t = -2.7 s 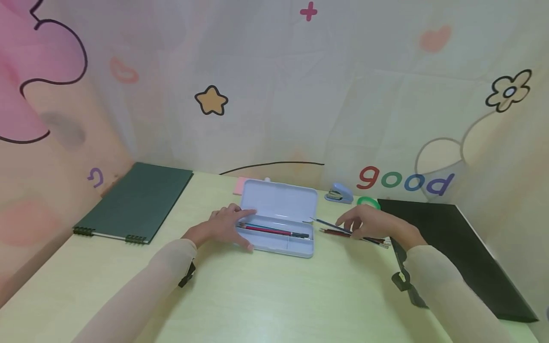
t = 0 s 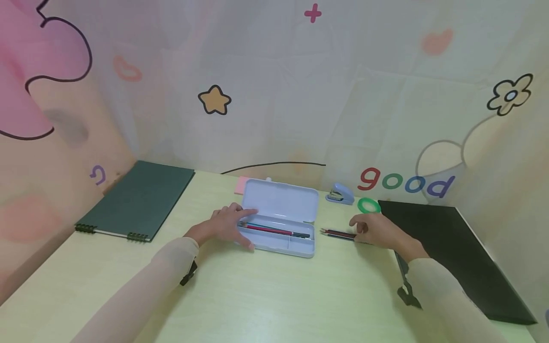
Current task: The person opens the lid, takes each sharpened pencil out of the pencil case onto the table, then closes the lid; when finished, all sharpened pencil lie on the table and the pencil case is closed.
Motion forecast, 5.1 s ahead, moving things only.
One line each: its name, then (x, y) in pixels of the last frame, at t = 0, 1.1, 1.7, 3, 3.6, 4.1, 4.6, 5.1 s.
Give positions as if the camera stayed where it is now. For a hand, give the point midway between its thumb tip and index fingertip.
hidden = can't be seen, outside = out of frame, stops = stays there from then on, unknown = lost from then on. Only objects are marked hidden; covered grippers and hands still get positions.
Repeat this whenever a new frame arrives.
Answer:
dark blue pencil: (353, 239) hidden (368, 243) stops
red pencil: (276, 231) (276, 231) (276, 231) (274, 230) (280, 230) (296, 227) (310, 230) (332, 236)
right hand: (349, 229) (293, 220) (279, 226) (273, 230) (277, 228) (290, 225) (304, 228) (323, 232)

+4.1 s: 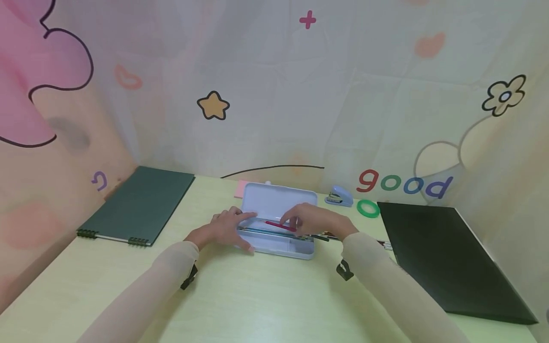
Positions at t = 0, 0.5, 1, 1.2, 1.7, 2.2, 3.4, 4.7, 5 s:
red pencil: (295, 230) (309, 232) (331, 238) (338, 239) (353, 245) (355, 247) (350, 243) (362, 244) (362, 244)
right hand: (289, 227) (304, 230) (322, 234) (329, 235) (346, 241) (351, 243) (345, 236) (324, 221) (309, 218)

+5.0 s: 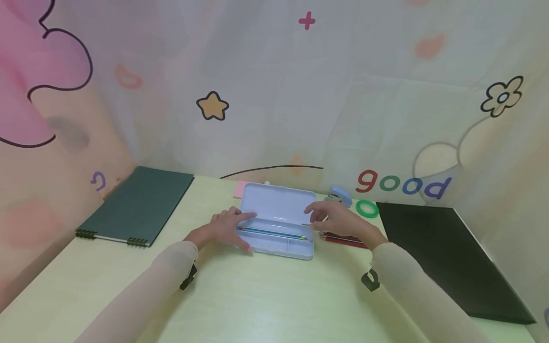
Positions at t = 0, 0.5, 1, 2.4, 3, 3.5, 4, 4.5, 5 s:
teal striped pencil: (272, 232) (272, 232) (272, 232) (272, 233) (281, 234) (288, 231) (305, 233) (324, 236) (340, 241)
right hand: (308, 218) (284, 224) (275, 230) (273, 232) (278, 232) (284, 230) (299, 230) (317, 232) (333, 237)

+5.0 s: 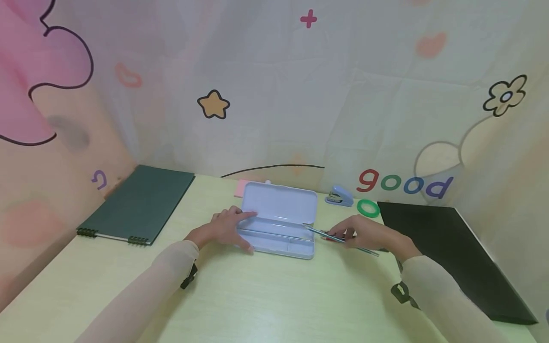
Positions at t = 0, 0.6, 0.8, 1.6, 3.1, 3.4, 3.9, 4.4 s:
teal striped pencil: (341, 240) (354, 244) stops
right hand: (334, 237) (349, 241) (352, 244) (354, 241) (340, 224) (324, 217) (295, 222) (282, 229)

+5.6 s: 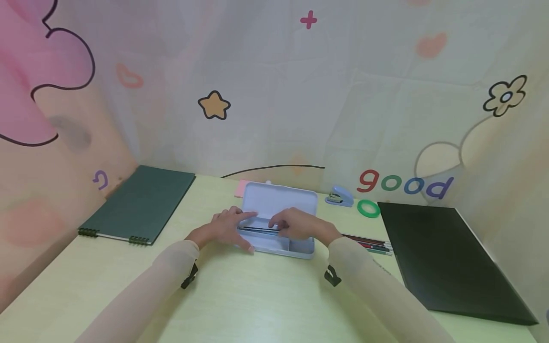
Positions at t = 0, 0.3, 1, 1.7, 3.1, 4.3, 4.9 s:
dark green pencil: (274, 230) (275, 229) (285, 230) (305, 227) (356, 246) stops
right hand: (277, 229) (277, 228) (282, 228) (304, 225) (353, 244) (354, 241) (347, 240)

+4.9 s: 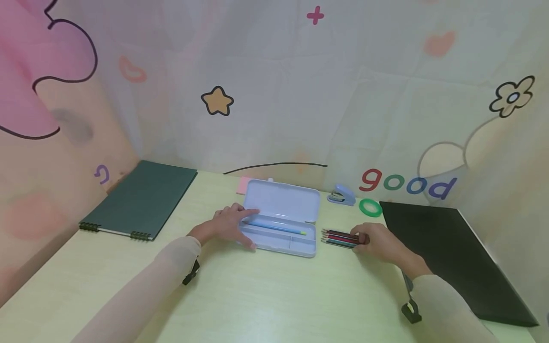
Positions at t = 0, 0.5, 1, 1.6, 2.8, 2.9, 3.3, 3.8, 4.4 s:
dark green pencil: (357, 248) (356, 247) (374, 253) stops
light blue pencil with yellow end: (274, 226) (274, 226) (274, 226) (274, 226) (275, 231) (276, 231) (281, 231) (290, 228) (309, 229)
right hand: (349, 239) (345, 235) (321, 224) (282, 226) (279, 228) (279, 227) (286, 229) (289, 227) (310, 229)

